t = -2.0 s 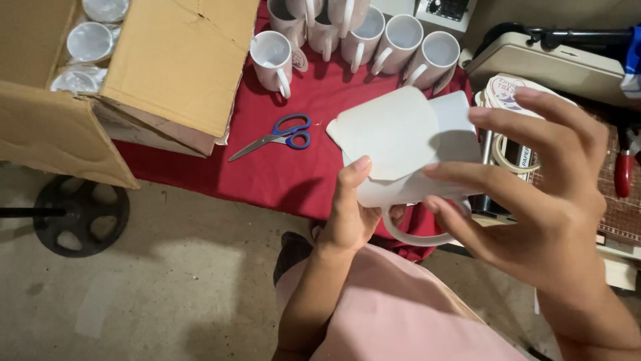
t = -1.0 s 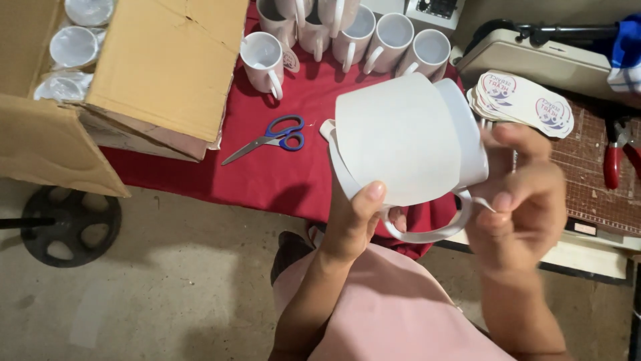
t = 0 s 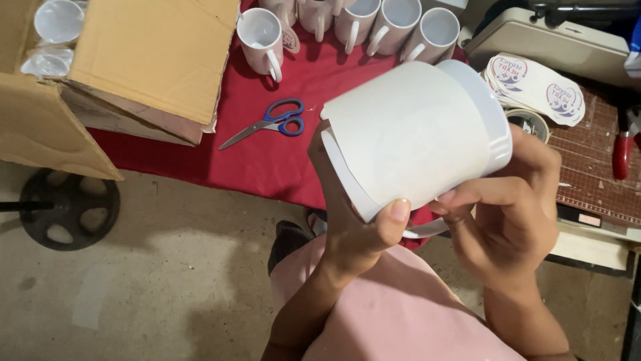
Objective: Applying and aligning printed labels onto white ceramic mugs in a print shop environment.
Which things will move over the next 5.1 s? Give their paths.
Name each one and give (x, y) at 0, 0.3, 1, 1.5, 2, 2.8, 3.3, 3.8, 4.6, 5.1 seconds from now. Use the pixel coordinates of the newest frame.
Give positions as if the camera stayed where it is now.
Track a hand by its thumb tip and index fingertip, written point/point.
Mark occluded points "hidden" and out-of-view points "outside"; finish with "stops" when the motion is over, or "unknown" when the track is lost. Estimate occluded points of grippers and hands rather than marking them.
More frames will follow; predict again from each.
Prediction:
white ceramic mug with paper label: (416, 140) (420, 141) (414, 147) (423, 145) (440, 165) (445, 157) (434, 188) (426, 212) (425, 167) (416, 156)
left hand: (404, 205)/(342, 128) (406, 210)/(342, 127) (394, 202)/(363, 120) (395, 205)/(370, 131) (409, 208)/(378, 132) (408, 228)/(393, 123) (412, 251)/(388, 153) (406, 268)/(394, 191) (413, 202)/(380, 124) (414, 201)/(363, 123)
right hand: (432, 190)/(454, 189) (438, 212)/(493, 179) (428, 202)/(536, 138) (434, 218)/(565, 134) (437, 243)/(526, 151) (453, 216)/(559, 178) (466, 214)/(503, 166) (464, 241)/(497, 156) (450, 201)/(487, 166) (440, 169)/(458, 155)

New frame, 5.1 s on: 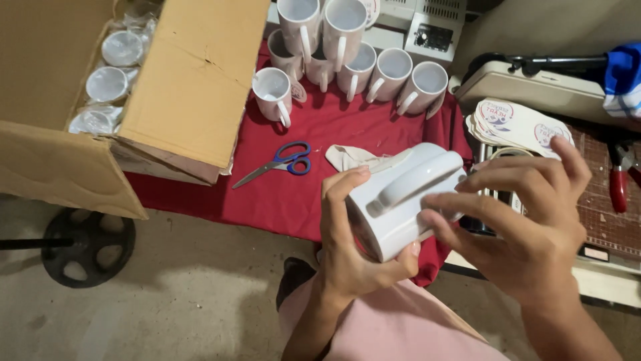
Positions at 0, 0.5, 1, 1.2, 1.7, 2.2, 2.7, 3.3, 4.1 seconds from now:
white ceramic mug with paper label: (406, 201) (407, 197) (399, 198) (396, 195) (465, 204) outside outside outside outside
left hand: (408, 240)/(359, 175) (410, 230)/(362, 169) (407, 231)/(354, 172) (401, 230)/(352, 173) (472, 240)/(420, 175) outside/(636, 193) outside (632, 277)/(626, 258) (574, 273)/(573, 260)
right hand: (427, 212)/(439, 201) (445, 223)/(459, 213) (425, 227)/(427, 209) (418, 231)/(421, 215) (512, 226)/(500, 205) outside outside outside outside

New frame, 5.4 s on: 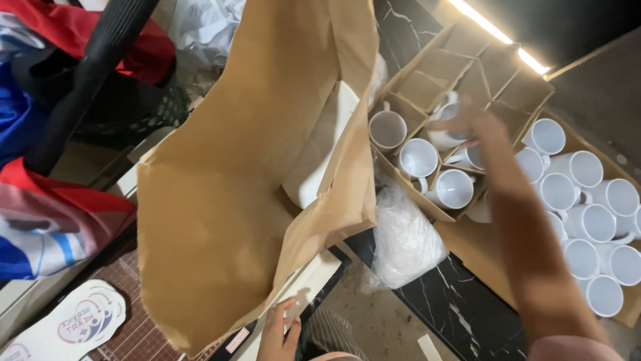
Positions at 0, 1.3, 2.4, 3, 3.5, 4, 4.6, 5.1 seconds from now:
left hand: (296, 318)/(294, 298) (274, 317)/(268, 298) outside outside outside outside outside outside
right hand: (429, 127)/(458, 102) (439, 154)/(468, 125) outside outside outside outside outside outside

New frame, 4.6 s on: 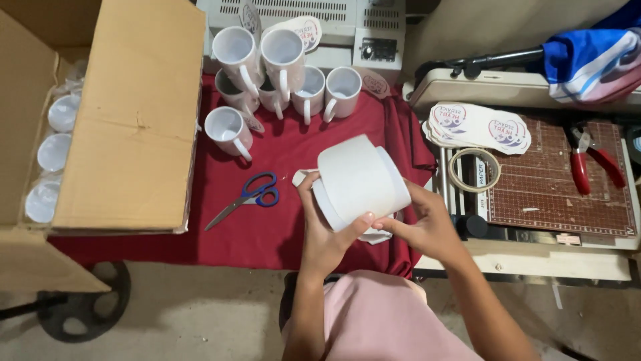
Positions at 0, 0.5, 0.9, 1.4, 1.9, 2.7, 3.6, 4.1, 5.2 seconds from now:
white ceramic mug with paper label: (362, 187) (388, 203) (394, 222) (408, 243) (410, 243) (399, 245) (395, 256) (389, 270) (420, 271)
left hand: (368, 215)/(326, 172) (390, 247)/(342, 192) (383, 254)/(349, 178) (412, 295)/(340, 201) (404, 285)/(354, 213) (403, 294)/(342, 227) (390, 299)/(340, 233) (377, 303)/(342, 235) (413, 291)/(376, 240)
right hand: (376, 228)/(380, 185) (413, 223)/(400, 212) (414, 254)/(407, 245) (446, 264)/(434, 224) (442, 283)/(443, 233) (444, 279)/(415, 249) (421, 279)/(418, 261) (406, 276)/(412, 272) (441, 274)/(443, 269)

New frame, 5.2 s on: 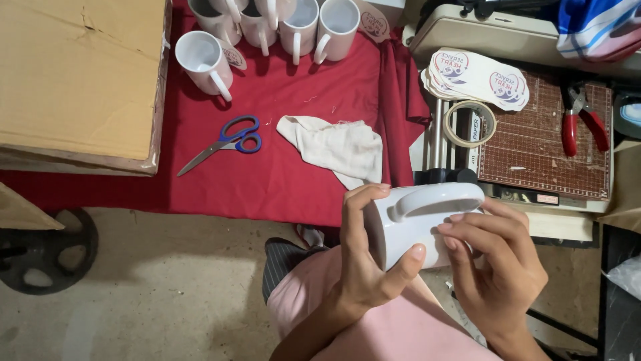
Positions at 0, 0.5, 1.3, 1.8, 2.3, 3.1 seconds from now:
white ceramic mug with paper label: (426, 227) (414, 229) (421, 233) (418, 233) (416, 233) (407, 229)
left hand: (417, 247)/(380, 192) (412, 254)/(370, 198) (411, 264)/(371, 202) (414, 266)/(369, 207) (414, 266)/(366, 208) (402, 262)/(355, 203)
right hand: (447, 230)/(451, 225) (435, 241)/(458, 224) (421, 267)/(445, 238) (433, 255)/(464, 245) (430, 251)/(444, 242) (412, 265)/(433, 236)

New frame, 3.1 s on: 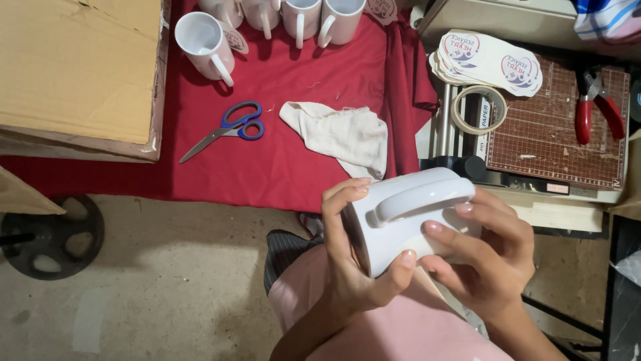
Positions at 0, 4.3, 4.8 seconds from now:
white ceramic mug with paper label: (413, 221) outside outside
right hand: (416, 257)/(439, 227) outside outside

